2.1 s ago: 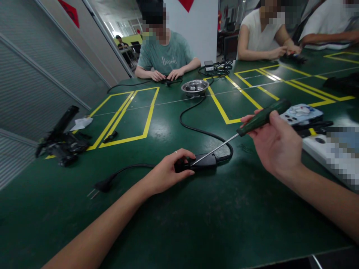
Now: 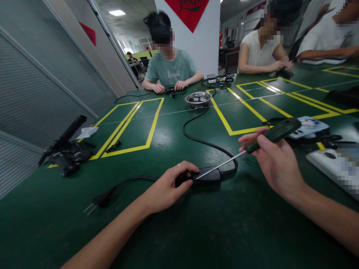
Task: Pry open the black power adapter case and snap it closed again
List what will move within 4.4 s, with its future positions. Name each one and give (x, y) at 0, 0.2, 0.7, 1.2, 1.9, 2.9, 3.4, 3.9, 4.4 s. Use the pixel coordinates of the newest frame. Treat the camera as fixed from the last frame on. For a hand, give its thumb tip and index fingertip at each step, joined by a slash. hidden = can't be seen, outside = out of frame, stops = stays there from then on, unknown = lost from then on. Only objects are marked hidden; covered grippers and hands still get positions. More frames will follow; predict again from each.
green-handled screwdriver: (251, 149) (247, 145) (264, 154) (254, 148) (253, 145) (262, 157) stops
power adapter circuit board with black cords: (203, 177) (203, 177) (203, 176) (180, 168) (133, 154) (147, 150) (138, 159) stops
black adapter top cover: (204, 175) (205, 175) (204, 174) (183, 166) (133, 151) (148, 149) (206, 182) (233, 146) (246, 140)
black adapter bottom shell: (204, 182) (205, 182) (204, 181) (183, 173) (135, 157) (148, 154) (138, 162) stops
left hand: (192, 182)/(200, 173) (192, 179)/(200, 173) (202, 185)/(204, 171) (183, 177)/(191, 160) (139, 155)/(138, 149) (155, 155)/(153, 145) (210, 202)/(207, 174) (151, 160)/(139, 150) (143, 159)/(142, 152)
right hand: (257, 138)/(254, 135) (253, 137)/(251, 139) (252, 130)/(250, 139) (240, 145)/(242, 140) (243, 143)/(245, 139) (241, 142)/(247, 137) (213, 195)/(205, 176) (240, 136)/(231, 139) (255, 131)/(239, 130)

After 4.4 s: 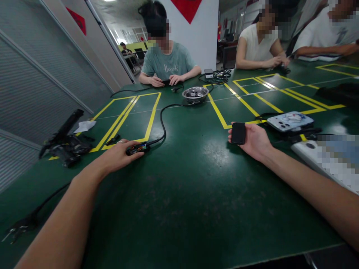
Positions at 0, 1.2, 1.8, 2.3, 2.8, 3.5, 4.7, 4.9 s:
power adapter circuit board with black cords: (136, 149) (125, 136) (127, 136) (152, 145) (170, 149) (195, 172) stops
black adapter top cover: (238, 133) (228, 139) stops
black adapter bottom shell: (137, 152) (137, 152) (137, 150) (192, 159) (200, 174) stops
left hand: (142, 151)/(140, 144) (136, 136)/(125, 133) (136, 136)/(124, 131) (164, 147)/(157, 139) (178, 154)/(175, 144) (199, 184)/(202, 164) (192, 179)/(200, 166) (192, 179)/(200, 166)
right hand: (246, 124)/(232, 124) (223, 142)/(217, 129) (135, 159)/(134, 150) (197, 164)/(199, 161) (212, 182)/(210, 174) (213, 170)/(205, 167) (216, 167)/(209, 166) (215, 166)/(210, 165)

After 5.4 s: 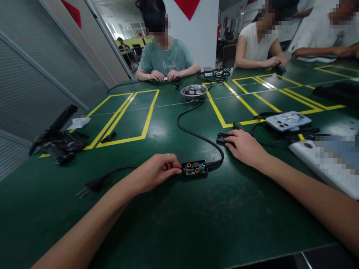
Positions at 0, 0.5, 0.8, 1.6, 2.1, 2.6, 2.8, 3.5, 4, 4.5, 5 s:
green-handled screwdriver: (247, 137) (247, 137) (247, 137) (247, 137) (247, 137) (252, 146) (252, 139) (288, 140) (302, 136) (284, 109) (258, 123)
black adapter top cover: (227, 139) (224, 138) (215, 154) (191, 167) (195, 166) (196, 169) (196, 165) stops
left hand: (181, 169)/(180, 172) (181, 172)/(183, 169) (180, 172)/(181, 171) (180, 174)/(181, 176) (202, 178)/(200, 147) (202, 178)/(207, 161) (200, 176)/(207, 165) stops
right hand: (227, 144)/(224, 141) (226, 137)/(220, 130) (215, 163)/(206, 147) (197, 176)/(189, 161) (238, 126)/(242, 121) (241, 136)/(246, 134) (242, 127)/(239, 133) (275, 120)/(289, 128) (295, 124)/(301, 137) (286, 98)/(272, 108) (254, 116)/(248, 121)

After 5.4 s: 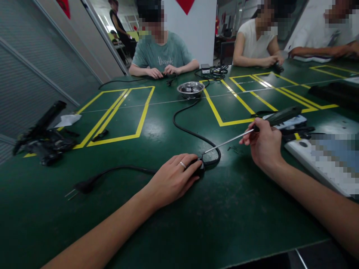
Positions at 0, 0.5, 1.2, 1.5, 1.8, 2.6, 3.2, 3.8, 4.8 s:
green-handled screwdriver: (256, 129) (255, 130) (254, 129) (256, 131) (256, 130) (258, 131) (257, 129) (258, 128) (260, 118)
right hand: (256, 119)/(251, 127) (254, 121)/(250, 129) (252, 120)/(247, 129) (254, 121)/(249, 130) (255, 120)/(250, 130) (254, 122)/(250, 131) (254, 121)/(250, 129) (256, 119)/(251, 128) (256, 114)/(254, 115)

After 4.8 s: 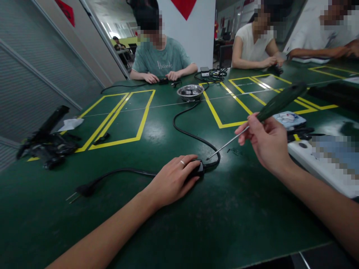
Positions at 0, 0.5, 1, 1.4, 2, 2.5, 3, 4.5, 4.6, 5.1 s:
green-handled screwdriver: (255, 122) (278, 114) (241, 137) (230, 145) (231, 143) (231, 143) (234, 143) (233, 155) stops
power adapter circuit board with black cords: (191, 170) (190, 169) (190, 169) (189, 170) (189, 170) (190, 170) (190, 169) (184, 167) (176, 161) (121, 142)
black adapter top cover: (192, 167) (190, 166) (190, 168) (189, 168) (189, 167) (190, 168) (190, 167) (186, 164) (177, 158) (122, 140)
black adapter bottom shell: (192, 174) (191, 174) (190, 175) (189, 175) (189, 174) (190, 175) (190, 174) (186, 171) (178, 165) (123, 146)
left hand: (197, 178)/(201, 165) (177, 168)/(181, 166) (177, 165)/(181, 171) (176, 165)/(181, 172) (176, 165)/(180, 173) (177, 167)/(180, 174) (178, 173)/(178, 176) (191, 173)/(195, 158) (181, 167)/(184, 152) (134, 143)/(128, 135)
right hand: (254, 117)/(251, 118) (267, 110)/(268, 111) (245, 129)/(239, 132) (232, 138)/(228, 140) (233, 136)/(228, 139) (233, 137)/(229, 140) (235, 137)/(231, 139) (222, 143)/(228, 143) (223, 142)/(231, 140) unknown

